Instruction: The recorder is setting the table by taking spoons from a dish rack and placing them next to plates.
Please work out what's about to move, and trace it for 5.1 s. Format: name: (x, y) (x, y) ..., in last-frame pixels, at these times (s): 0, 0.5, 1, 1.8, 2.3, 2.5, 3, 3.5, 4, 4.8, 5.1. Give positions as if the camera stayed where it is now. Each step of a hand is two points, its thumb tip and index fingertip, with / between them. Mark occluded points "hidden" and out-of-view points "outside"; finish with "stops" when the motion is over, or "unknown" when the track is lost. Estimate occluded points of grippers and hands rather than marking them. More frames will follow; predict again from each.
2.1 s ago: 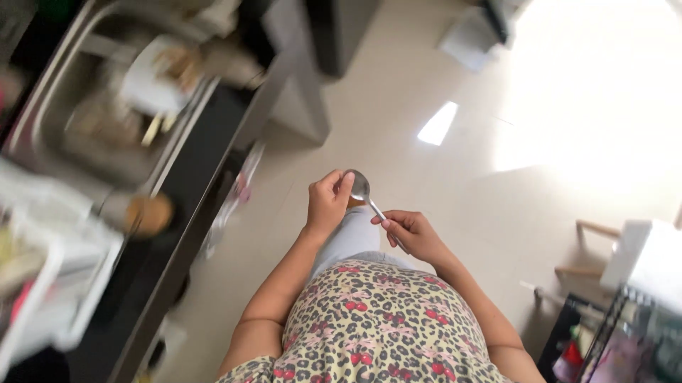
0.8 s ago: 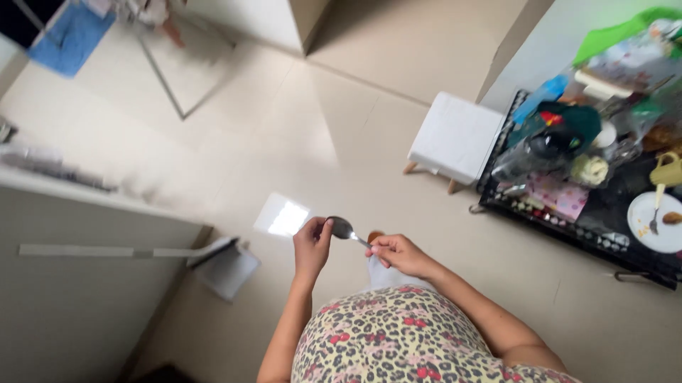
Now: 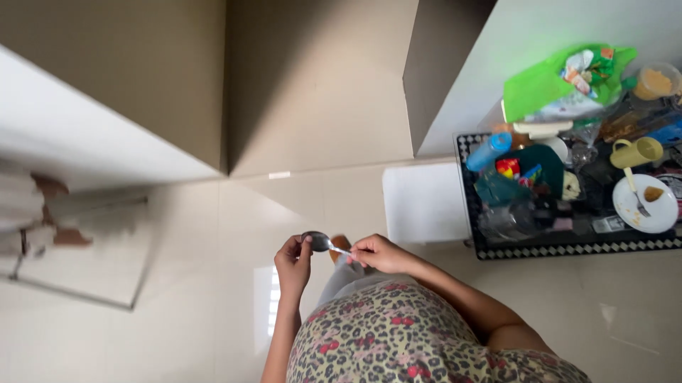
metal spoon: (335, 249) (330, 112) (386, 11) outside outside outside outside outside outside outside outside
left hand: (309, 237)/(313, 245) (311, 116)/(308, 123) (361, 23)/(358, 28) outside outside outside outside outside outside outside outside
right hand: (353, 255)/(351, 263) (349, 139)/(347, 137) (397, 49)/(395, 50) outside outside outside outside outside outside outside outside

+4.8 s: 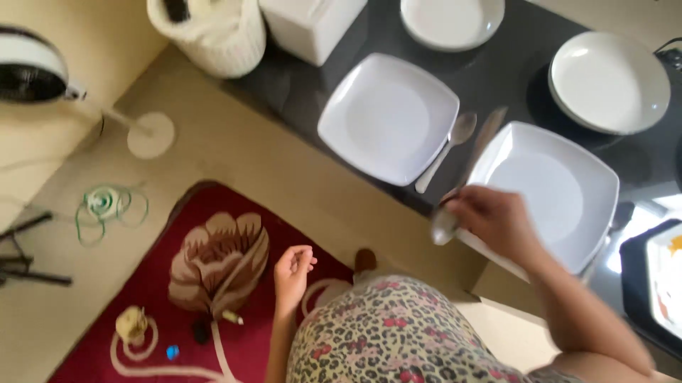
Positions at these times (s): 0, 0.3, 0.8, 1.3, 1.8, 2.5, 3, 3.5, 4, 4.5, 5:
metal spoon: (470, 170) (536, 61) outside outside outside outside outside outside outside outside hidden
left hand: (310, 252)/(311, 250) (310, 198)/(312, 194) (284, 99)/(283, 92) (269, 76)/(266, 72) (264, 76)/(262, 72) (264, 74)/(263, 72) (271, 78)/(271, 76) (278, 76)/(278, 75) (298, 96)/(301, 97) (471, 303)/(474, 298) outside
right hand: (446, 206)/(453, 203) (506, 97)/(506, 94) (433, 8)/(438, 11) outside outside outside/(380, 1) outside outside (437, 87)/(442, 46) outside/(486, 363) outside

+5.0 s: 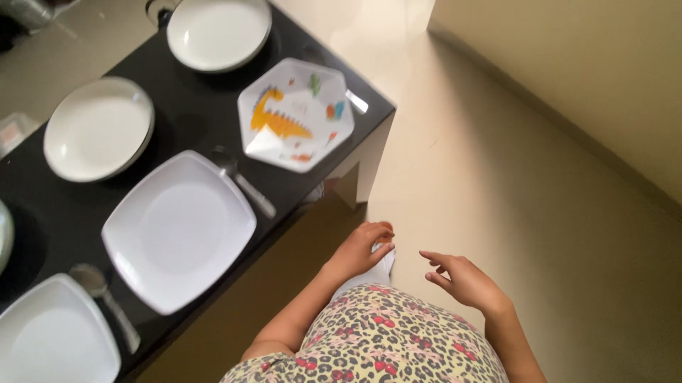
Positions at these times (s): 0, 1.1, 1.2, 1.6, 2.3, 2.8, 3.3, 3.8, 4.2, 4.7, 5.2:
left hand: (392, 250)/(392, 239) (415, 73)/(406, 67) (417, 56)/(408, 50) outside outside outside outside outside outside outside outside
right hand: (428, 276)/(424, 255) outside/(446, 4) outside outside outside outside outside outside outside outside outside

